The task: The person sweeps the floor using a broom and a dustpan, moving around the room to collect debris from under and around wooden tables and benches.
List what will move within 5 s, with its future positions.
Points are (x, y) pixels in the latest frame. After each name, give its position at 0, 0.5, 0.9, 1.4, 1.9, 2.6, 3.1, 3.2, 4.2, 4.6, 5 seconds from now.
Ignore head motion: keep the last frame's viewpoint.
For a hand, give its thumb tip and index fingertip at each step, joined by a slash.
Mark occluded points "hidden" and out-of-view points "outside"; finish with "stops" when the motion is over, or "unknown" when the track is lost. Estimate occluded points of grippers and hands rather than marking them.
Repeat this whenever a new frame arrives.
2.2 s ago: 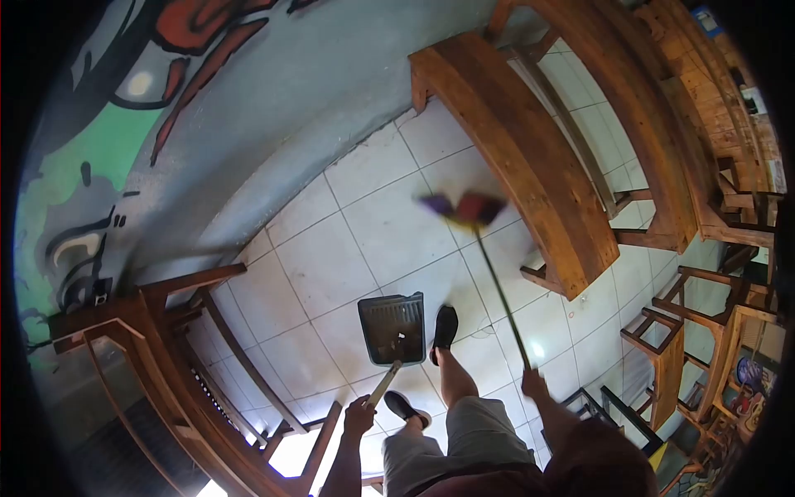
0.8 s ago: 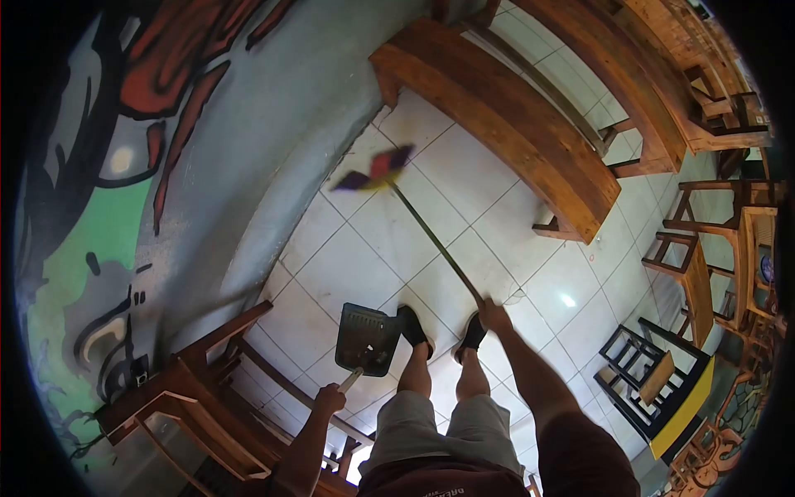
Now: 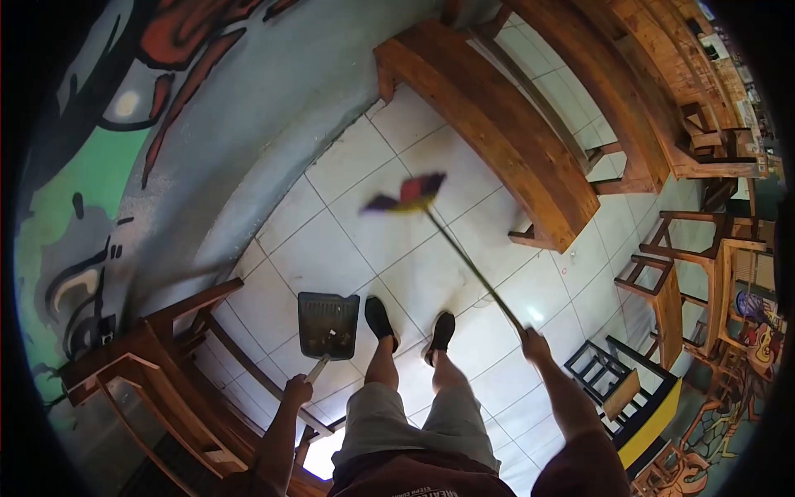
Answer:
purple and red broom with green handle: (455, 246) (490, 250) (507, 310) (288, 306) (443, 343) (315, 286) (474, 320) (458, 321) (339, 426) (403, 369) (559, 354)
gray long-handled dustpan: (328, 328) (366, 345) (385, 347) (397, 395) (387, 422) (401, 430) (389, 380) (387, 383) (414, 444) (422, 444) (423, 426)
left hand: (308, 384)/(305, 379) (344, 406)/(341, 398) (379, 414)/(377, 410) (419, 454)/(414, 449) (413, 466)/(412, 461) (426, 464)/(426, 461) (418, 441)/(412, 436) (418, 445)/(411, 440) (454, 477)/(450, 472) (447, 475)/(446, 470) (441, 468)/(437, 462)
right hand: (523, 333)/(526, 333) (555, 315)/(550, 304) (584, 372)/(587, 368) (357, 307)/(364, 300) (539, 365)/(548, 360) (391, 279)/(400, 266) (569, 363)/(569, 358) (556, 366)/(555, 360) (383, 418)/(387, 409) (491, 371)/(498, 361) (616, 379)/(622, 375)

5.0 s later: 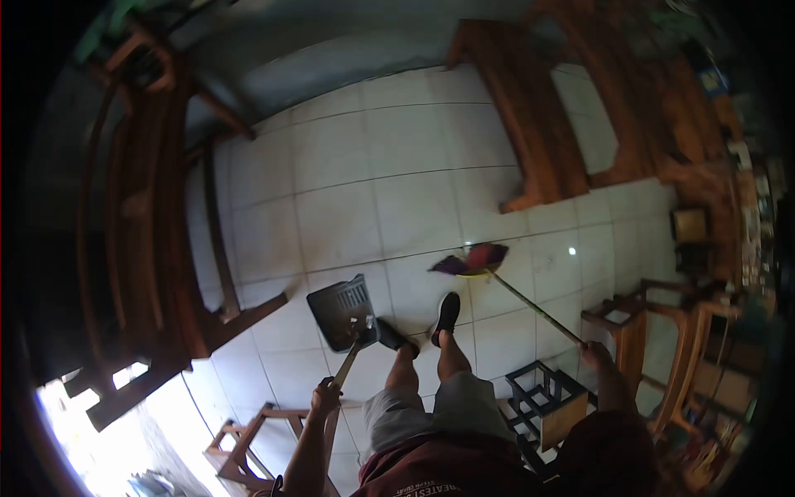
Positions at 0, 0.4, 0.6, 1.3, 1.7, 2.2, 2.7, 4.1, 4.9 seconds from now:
purple and red broom with green handle: (519, 296) (514, 287) (524, 280) (610, 286) (617, 238) (599, 290) (593, 263) (578, 308) (573, 315)
gray long-handled dustpan: (344, 316) (394, 309) (435, 310) (533, 272) (519, 260) (559, 266) (568, 274) (555, 287) (524, 278)
left hand: (338, 387)/(336, 378) (368, 371)/(365, 367) (402, 371)/(394, 366) (500, 312)/(492, 306) (498, 292)/(489, 288) (556, 289)/(544, 288) (555, 299)/(546, 294) (541, 300)/(533, 294) (482, 297)/(481, 288)
right hand: (581, 343)/(587, 346) (563, 344)/(566, 346) (569, 330)/(571, 334) (620, 350)/(617, 357) (610, 281)/(605, 289) (608, 353)/(603, 358) (609, 324)/(605, 332) (560, 367)/(556, 370) (538, 355)/(534, 356)

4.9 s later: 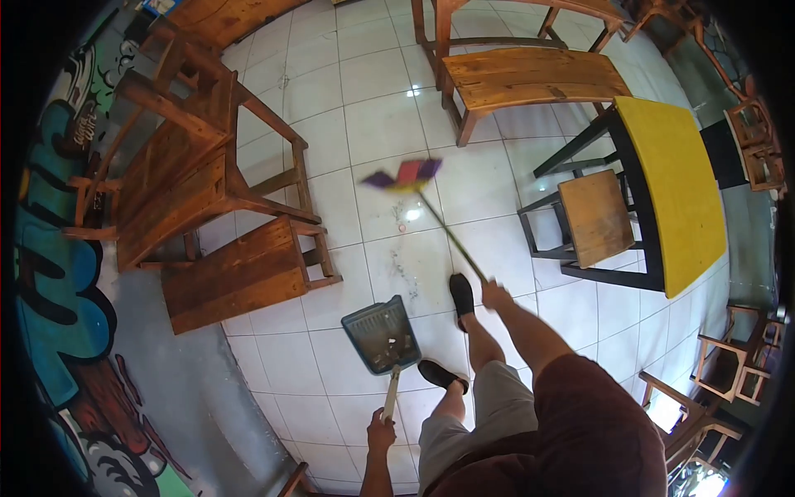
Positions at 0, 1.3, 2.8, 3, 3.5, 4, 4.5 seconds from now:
purple and red broom with green handle: (442, 224) (515, 215) (459, 315) (470, 303) (452, 340) (423, 413) (416, 334)
gray long-handled dustpan: (383, 338) (444, 279) (392, 399) (378, 390) (377, 367) (384, 354) (368, 380)
left hand: (390, 418)/(384, 410) (441, 370)/(436, 365) (384, 445)/(382, 441) (377, 431)/(374, 427) (374, 406)/(370, 402) (383, 403)/(381, 401) (376, 420)/(372, 416)
right hand: (486, 291)/(489, 289) (532, 296)/(533, 295) (511, 393)/(515, 398) (504, 373)/(507, 381) (488, 406)/(493, 415) (502, 459)/(513, 466) (479, 392)/(490, 394)

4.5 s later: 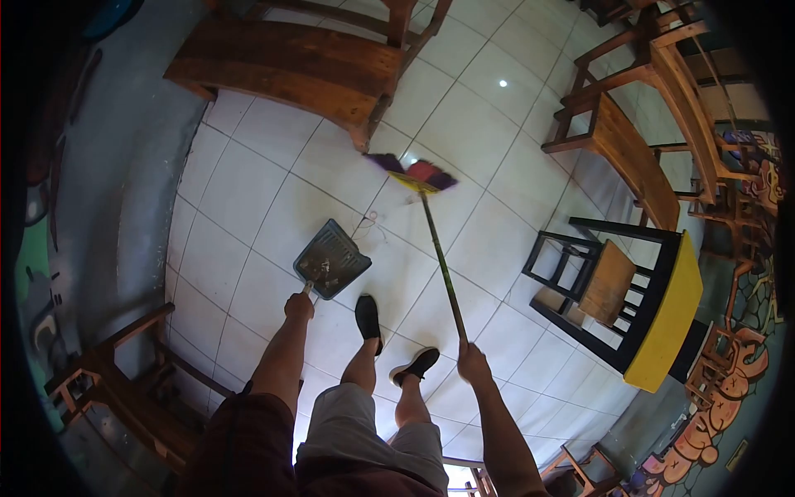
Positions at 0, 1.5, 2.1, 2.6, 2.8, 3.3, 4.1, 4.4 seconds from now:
purple and red broom with green handle: (439, 248) (624, 341) (663, 187) (667, 104) (669, 81) outside outside outside
gray long-handled dustpan: (330, 261) (547, 232) (574, 136) (595, 39) (606, 31) outside outside outside
left hand: (308, 309)/(305, 302) (475, 292)/(471, 274) (525, 163)/(514, 166) (584, 42)/(571, 54) (599, 24)/(592, 37) outside outside outside
right hand: (461, 347)/(463, 356) (595, 426)/(582, 437) (660, 279)/(665, 302) (686, 194)/(693, 215) (690, 154)/(697, 171) (657, 26)/(665, 34) outside outside

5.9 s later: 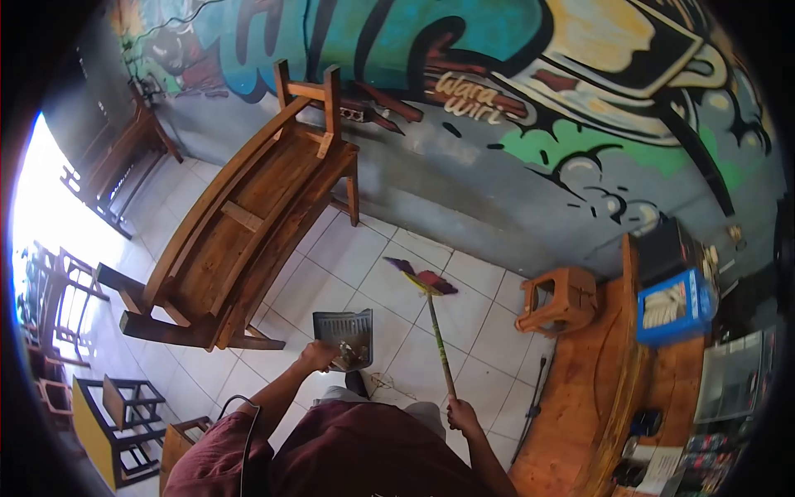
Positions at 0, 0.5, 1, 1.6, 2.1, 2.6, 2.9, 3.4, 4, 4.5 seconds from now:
purple and red broom with green handle: (437, 331) (385, 271) (352, 238) (377, 261) (410, 333) (433, 288) (425, 330) (457, 356) (469, 381) (494, 423)
gray long-handled dustpan: (343, 340) (345, 307) (364, 338) (353, 317) (334, 324) (348, 320) (364, 316) (386, 338) (426, 380) (429, 381)
left hand: (339, 352)/(337, 359) (342, 347)/(341, 349) (360, 376)/(360, 378) (347, 363)/(346, 362) (301, 354)/(302, 354) (312, 339)/(312, 341) (322, 333)/(322, 334) (348, 356)/(348, 356) (387, 387)/(387, 386) (392, 388)/(391, 387)
right hand: (451, 397)/(450, 409) (430, 310)/(436, 314) (396, 269)/(396, 268) (429, 297)/(432, 299) (451, 379)/(458, 384) (429, 340)/(431, 346) (422, 390)/(424, 392) (447, 421)/(445, 425) (455, 441)/(453, 444) (458, 463)/(447, 468)

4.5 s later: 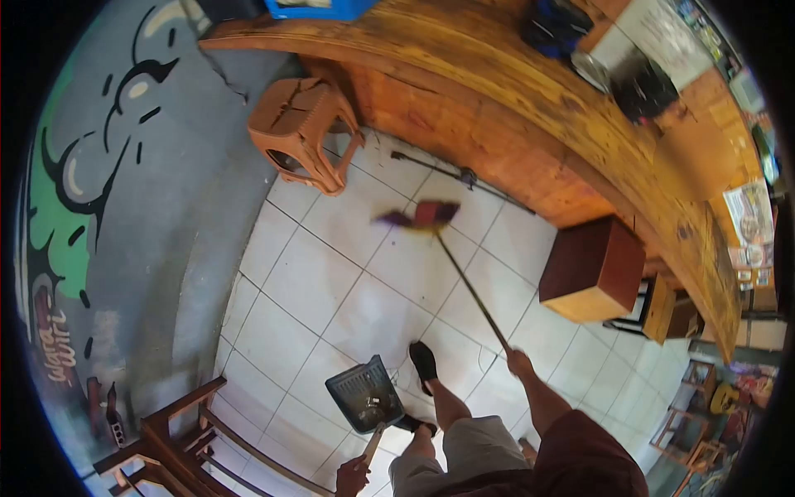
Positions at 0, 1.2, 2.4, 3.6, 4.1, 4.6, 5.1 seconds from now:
purple and red broom with green handle: (462, 276) (335, 330) (469, 448) (475, 489) (500, 438) outside (428, 451)
gray long-handled dustpan: (366, 398) (340, 454) (365, 441) (413, 491) (414, 484) outside outside
left hand: (364, 463)/(365, 456) outside/(340, 495) outside/(350, 495) outside outside outside outside
right hand: (507, 350)/(510, 359) (397, 380)/(400, 364) outside/(509, 492) outside (485, 479)/(493, 467) outside (443, 479)/(444, 466)

